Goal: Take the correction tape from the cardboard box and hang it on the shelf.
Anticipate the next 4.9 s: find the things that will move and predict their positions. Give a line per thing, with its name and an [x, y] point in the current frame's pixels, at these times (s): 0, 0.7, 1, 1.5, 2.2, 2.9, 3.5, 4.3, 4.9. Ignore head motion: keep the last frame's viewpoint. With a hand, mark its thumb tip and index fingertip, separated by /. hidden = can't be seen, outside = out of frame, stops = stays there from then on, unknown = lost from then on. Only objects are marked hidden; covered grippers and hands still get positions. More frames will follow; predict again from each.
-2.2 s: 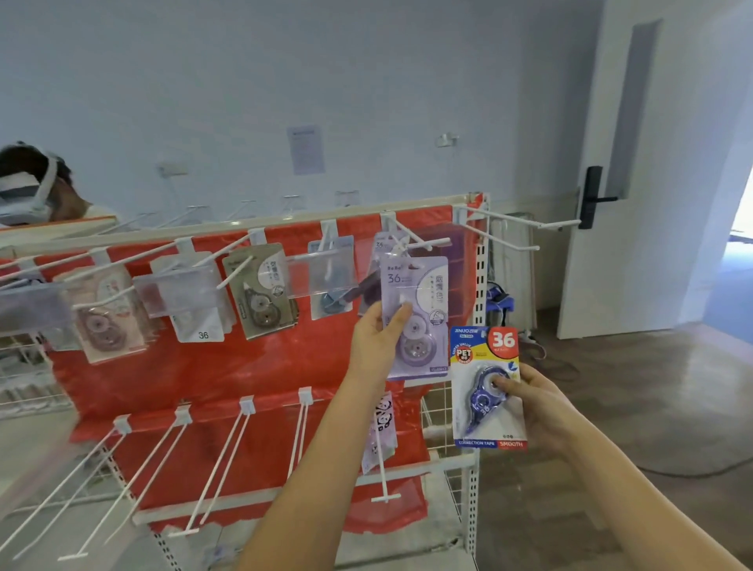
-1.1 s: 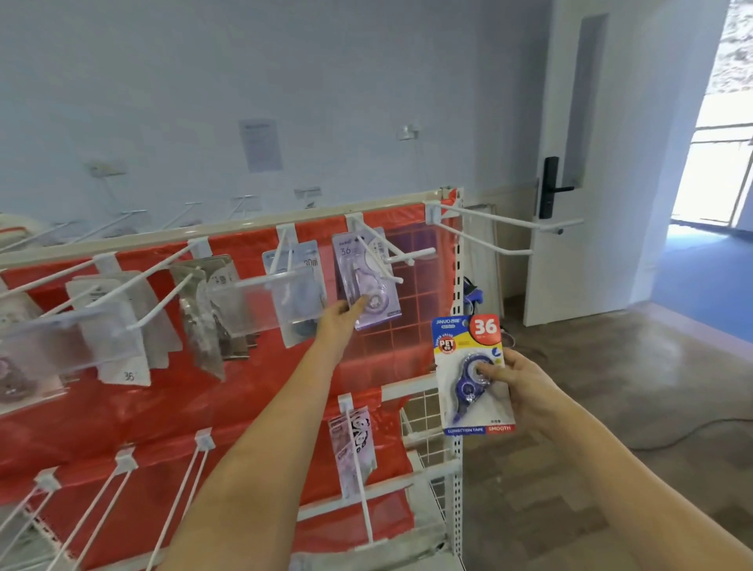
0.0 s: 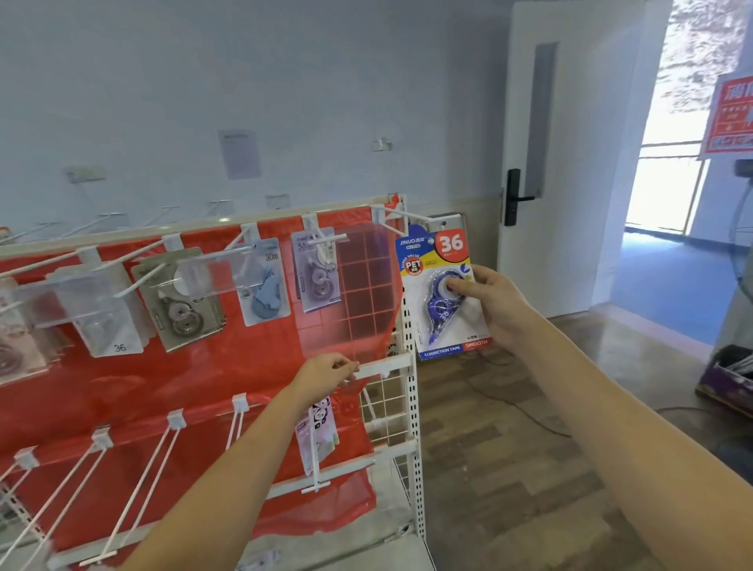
red, yellow and blue 36 correction tape pack: [442, 294] [385, 255] [379, 249] [381, 257] stops
left hand: [357, 362]/[357, 371] [363, 353]/[362, 359] [356, 354]/[354, 358] [305, 394]/[300, 399] [8, 567]/[10, 530] outside outside outside outside
right hand: [443, 280]/[441, 274] [386, 254]/[393, 269] [380, 254]/[392, 269] [368, 382]/[371, 385] [115, 507]/[129, 487] outside outside outside outside

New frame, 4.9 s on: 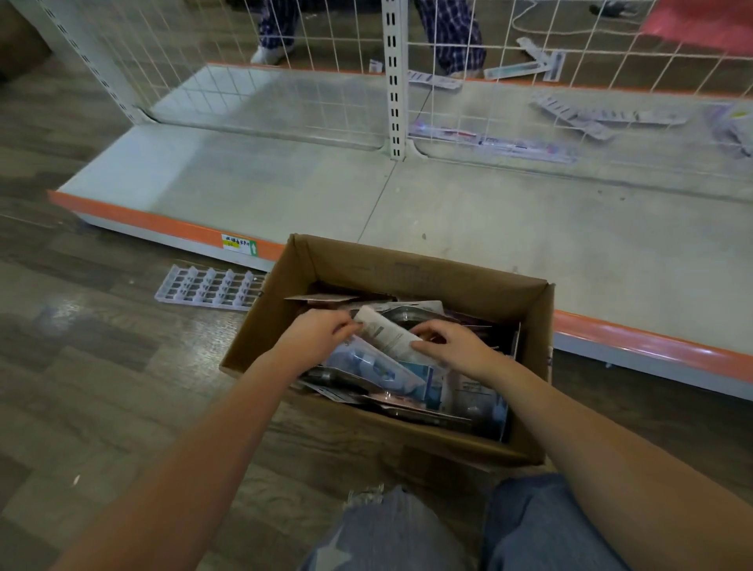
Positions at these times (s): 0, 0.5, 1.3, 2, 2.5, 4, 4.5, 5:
pale blue 30m correction tape pack: [371, 365] [364, 355] [360, 358] [373, 321] [415, 271] hidden hidden hidden
turquoise 36 correction tape pack: [409, 353] [418, 374] [426, 378] [458, 321] [608, 205] hidden hidden hidden
left hand: [358, 325]/[356, 331] [352, 334]/[351, 332] [343, 348]/[345, 345] [363, 303]/[370, 299] [392, 248]/[406, 241] unknown
right hand: [411, 342]/[406, 329] [397, 355]/[399, 350] [412, 381]/[419, 361] [444, 321]/[445, 310] [570, 245]/[551, 237] unknown

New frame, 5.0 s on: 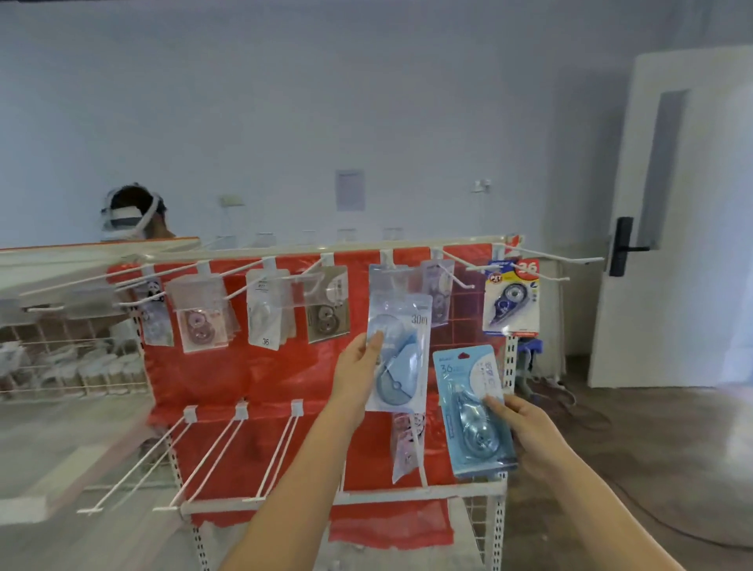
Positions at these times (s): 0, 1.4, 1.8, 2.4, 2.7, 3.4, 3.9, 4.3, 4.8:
pale blue 30m correction tape pack: [398, 353] hidden [390, 302] stops
turquoise 36 correction tape pack: [474, 411] [455, 396] [462, 404] [398, 415] [342, 423] outside [351, 547] [348, 537] [352, 457]
right hand: [482, 398]/[474, 399] [459, 386]/[454, 388] [466, 395]/[461, 397] [401, 405]/[399, 409] [347, 415]/[344, 415] outside/[331, 566] [358, 540]/[354, 539] [358, 531]/[353, 528] [360, 450]/[361, 458]

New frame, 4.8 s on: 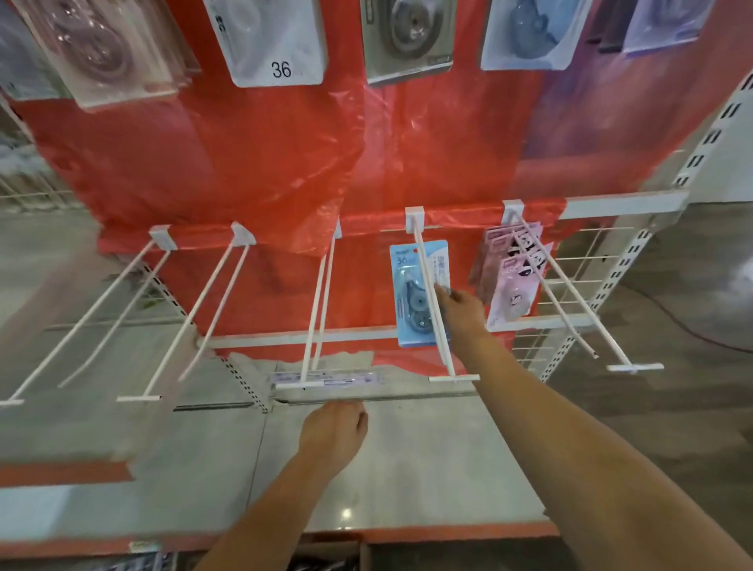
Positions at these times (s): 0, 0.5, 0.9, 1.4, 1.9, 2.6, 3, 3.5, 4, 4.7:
turquoise 36 correction tape pack: [421, 293] [417, 262] stops
left hand: [360, 405]/[361, 410] [344, 394]/[341, 398] [266, 439]/[269, 436] [167, 557]/[177, 535] outside outside outside outside outside outside
right hand: [436, 285]/[433, 294] [448, 313]/[448, 308] [348, 425]/[348, 409] [239, 563]/[247, 536] outside outside/[293, 564] outside [278, 550]/[289, 557] outside/[320, 555] outside

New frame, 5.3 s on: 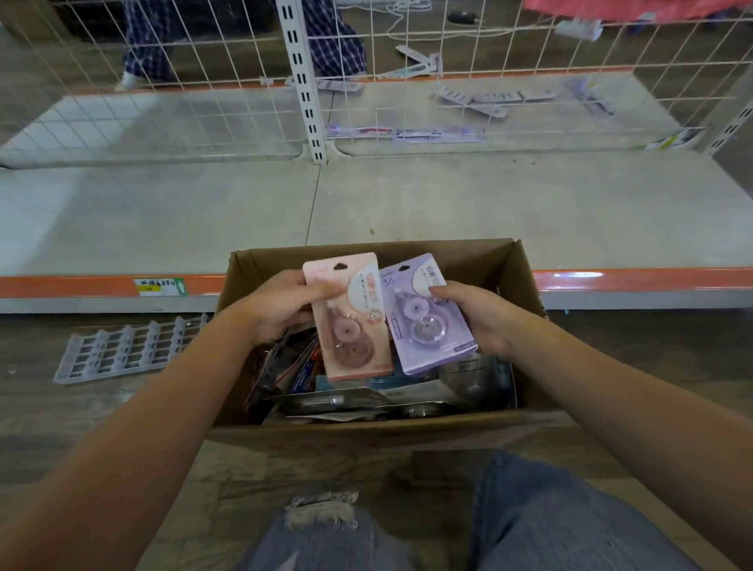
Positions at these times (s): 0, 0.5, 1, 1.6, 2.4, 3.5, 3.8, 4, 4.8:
pink correction tape pack: [348, 317] [353, 325] [357, 177] hidden hidden hidden hidden hidden hidden
purple correction tape pack: [426, 313] [423, 318] [486, 83] hidden hidden hidden hidden hidden hidden
left hand: [341, 288]/[349, 288] [358, 310]/[363, 289] [355, 146]/[357, 147] unknown
right hand: [420, 290]/[412, 294] [402, 317]/[403, 308] [462, 133]/[451, 142] unknown

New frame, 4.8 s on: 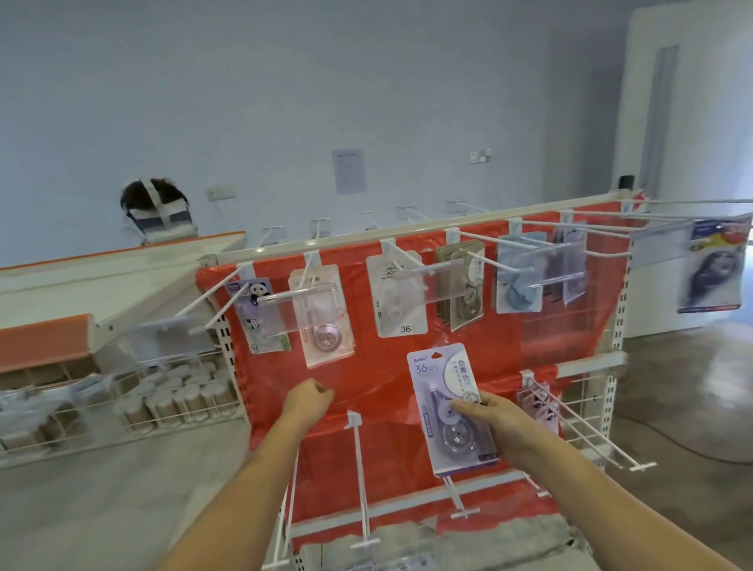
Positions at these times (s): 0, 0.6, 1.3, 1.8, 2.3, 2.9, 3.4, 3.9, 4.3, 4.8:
purple correction tape pack: [452, 410] [572, 397] [752, 295] [662, 277] [592, 257] [596, 259] [596, 259] hidden hidden hidden
left hand: [333, 388]/[330, 397] [449, 391]/[439, 385] [593, 366]/[575, 362] [573, 353]/[559, 352] [532, 334]/[524, 335] [544, 368]/[530, 369] [539, 466]/[512, 467] outside outside outside
right hand: [447, 406]/[439, 400] [564, 390]/[553, 380] [721, 291]/[695, 289] [645, 269]/[626, 292] [583, 260]/[581, 278] [617, 340]/[632, 350] [588, 420]/[590, 428] outside outside outside

